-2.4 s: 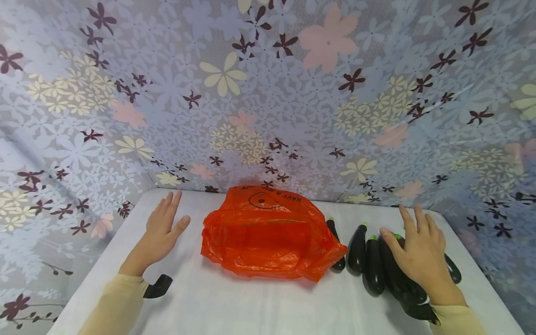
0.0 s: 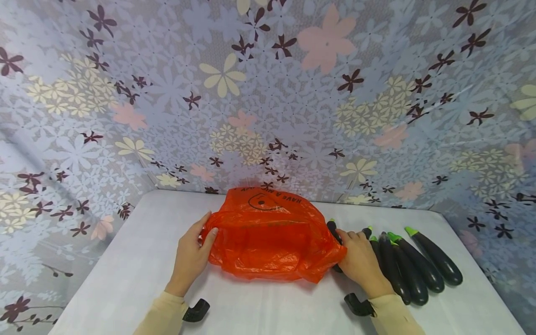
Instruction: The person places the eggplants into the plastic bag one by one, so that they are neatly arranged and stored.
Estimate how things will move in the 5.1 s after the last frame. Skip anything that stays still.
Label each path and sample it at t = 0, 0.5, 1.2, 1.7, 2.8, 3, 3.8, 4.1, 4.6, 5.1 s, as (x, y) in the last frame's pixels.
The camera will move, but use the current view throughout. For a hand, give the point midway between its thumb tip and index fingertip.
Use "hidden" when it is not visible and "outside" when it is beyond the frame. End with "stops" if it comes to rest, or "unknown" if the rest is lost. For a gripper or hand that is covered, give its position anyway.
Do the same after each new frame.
dark purple eggplant with green stem: (335, 242) (334, 242) (339, 235) (345, 233) (350, 234) (343, 235) (297, 251) (283, 259) (267, 264) (259, 261)
right hand: (341, 239) (340, 240) (346, 230) (354, 225) (361, 222) (353, 225) (305, 245) (290, 253) (273, 256) (265, 253)

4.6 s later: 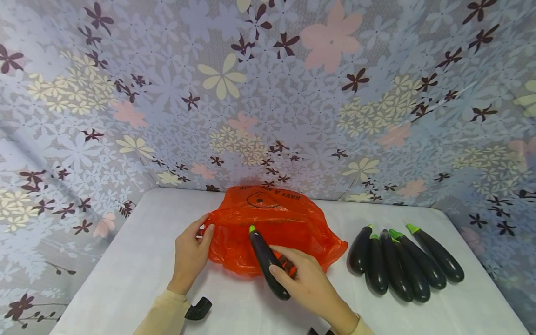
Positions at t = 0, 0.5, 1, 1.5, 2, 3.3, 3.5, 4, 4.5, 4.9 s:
dark purple eggplant with green stem: (268, 263) (260, 261) (255, 254) (249, 251) (245, 249) (237, 246) stops
right hand: (274, 256) (266, 252) (261, 246) (257, 243) (253, 242) (252, 240) (252, 240) (253, 244) (264, 245) (279, 244)

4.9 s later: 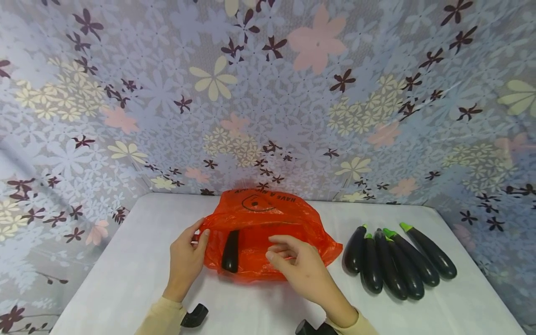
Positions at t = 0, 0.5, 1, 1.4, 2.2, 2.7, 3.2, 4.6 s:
right hand: (273, 245) (298, 241) (327, 231) (343, 228) (361, 227) (364, 233) (363, 238) (358, 238)

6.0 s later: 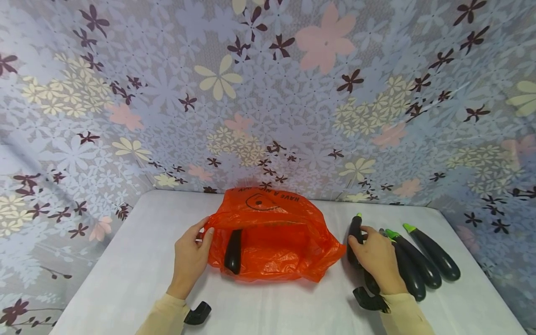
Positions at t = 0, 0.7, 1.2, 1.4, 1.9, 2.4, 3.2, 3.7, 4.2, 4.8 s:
dark purple eggplant with green stem: (354, 241) (354, 240) (358, 237) (359, 234) (355, 235) (343, 239) (309, 253) (290, 262) (274, 271) (262, 273)
right hand: (363, 233) (363, 230) (368, 225) (369, 222) (365, 221) (352, 227) (316, 243) (296, 254) (279, 263) (267, 263)

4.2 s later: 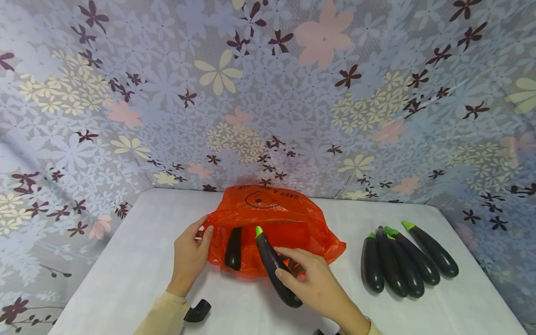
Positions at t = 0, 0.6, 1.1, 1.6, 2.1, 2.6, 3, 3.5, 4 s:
dark purple eggplant with green stem: (275, 267) (262, 269) (259, 267) (257, 261) (255, 254) (254, 251) (253, 247) (250, 247) (247, 247)
right hand: (279, 258) (267, 259) (263, 257) (262, 249) (260, 242) (260, 238) stops

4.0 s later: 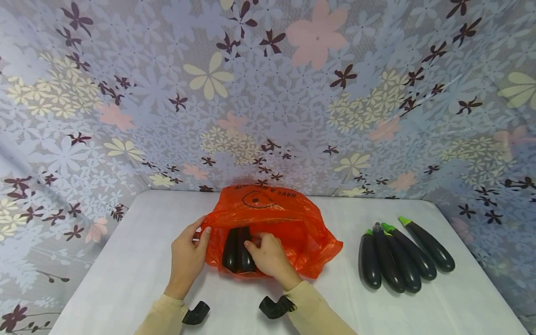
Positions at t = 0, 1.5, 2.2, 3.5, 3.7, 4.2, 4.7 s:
right hand: (255, 238) (257, 241) (262, 246) (311, 248) (322, 247) (347, 238) (358, 231)

